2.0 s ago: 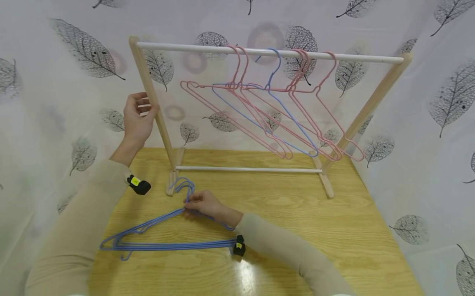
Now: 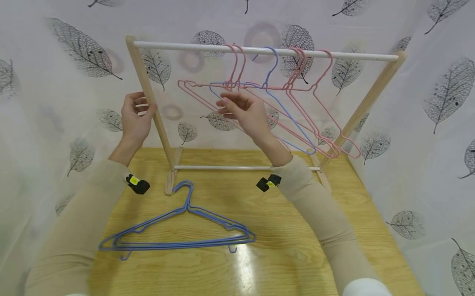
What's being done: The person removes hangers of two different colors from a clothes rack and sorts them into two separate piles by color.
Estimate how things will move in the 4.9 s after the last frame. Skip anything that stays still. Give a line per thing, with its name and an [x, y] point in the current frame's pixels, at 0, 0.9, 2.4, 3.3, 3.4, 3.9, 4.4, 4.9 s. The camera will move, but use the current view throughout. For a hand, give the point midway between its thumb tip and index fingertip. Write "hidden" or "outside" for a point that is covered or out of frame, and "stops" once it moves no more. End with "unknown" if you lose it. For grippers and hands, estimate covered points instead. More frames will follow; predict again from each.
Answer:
pink wire hanger: [229, 105] [229, 105] [228, 101] [247, 122] [251, 127] [263, 154] [272, 187] [284, 208]
right hand: [221, 98] [239, 80] [224, 77] [251, 101] [255, 106] [265, 135] [270, 168] [280, 189]

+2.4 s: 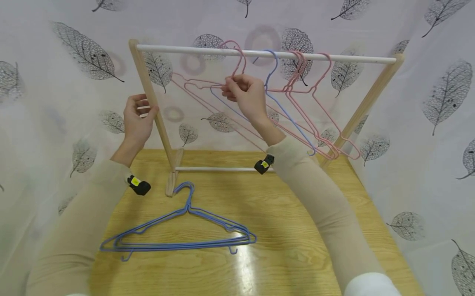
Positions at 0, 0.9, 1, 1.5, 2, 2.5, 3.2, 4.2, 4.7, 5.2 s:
pink wire hanger: [229, 103] [247, 123] [251, 128] [263, 154] [272, 188] [284, 209] [305, 212] [307, 216] stops
right hand: [225, 79] [252, 102] [255, 108] [265, 136] [270, 169] [281, 190] [304, 189] [306, 193] [314, 188] [312, 185]

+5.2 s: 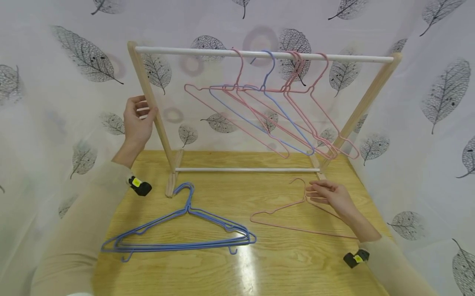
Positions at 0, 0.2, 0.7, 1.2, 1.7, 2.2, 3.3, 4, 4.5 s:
pink wire hanger: [237, 108] [237, 108] [237, 108] [237, 108] [237, 108] [237, 108] [238, 107] [249, 105] [261, 128]
right hand: [311, 185] [309, 183] [304, 161] [285, 129] [262, 101] [248, 91] [235, 84] [253, 84] [266, 105]

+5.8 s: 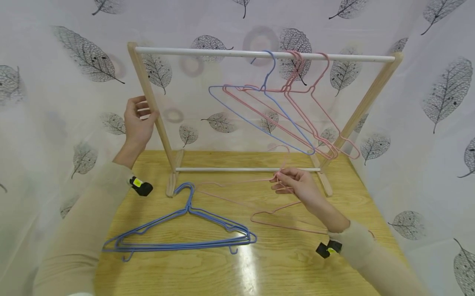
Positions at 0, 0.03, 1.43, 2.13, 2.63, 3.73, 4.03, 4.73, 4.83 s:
pink wire hanger: [278, 197] [279, 198] [306, 213] stops
right hand: [275, 176] [275, 177] [310, 193] [310, 197] [314, 186] [298, 167] [298, 152] [288, 103] [286, 97]

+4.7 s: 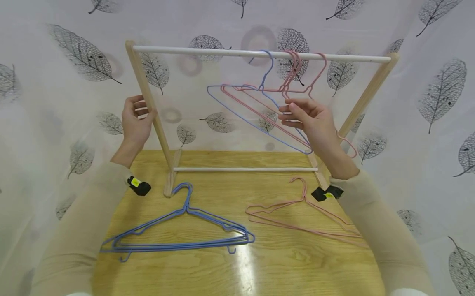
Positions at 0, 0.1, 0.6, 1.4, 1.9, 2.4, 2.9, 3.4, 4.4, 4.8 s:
blue wire hanger: [260, 108] [260, 108] [260, 108] [257, 109] [255, 108] [265, 102] [265, 122] [242, 161] [208, 207] [194, 217]
right hand: [287, 103] [285, 97] [277, 78] [258, 89] [253, 86] [263, 78] [264, 98] [244, 143] [209, 185] [196, 195]

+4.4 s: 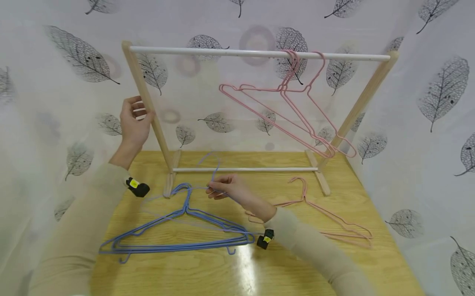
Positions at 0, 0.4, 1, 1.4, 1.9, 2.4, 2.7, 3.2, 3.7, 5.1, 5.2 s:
blue wire hanger: [206, 208] [192, 218] [184, 223] [183, 223] stops
right hand: [208, 186] [194, 196] [185, 202] [188, 202] [195, 194] [208, 170] [220, 152] [243, 122] [277, 94] [278, 89] [275, 90]

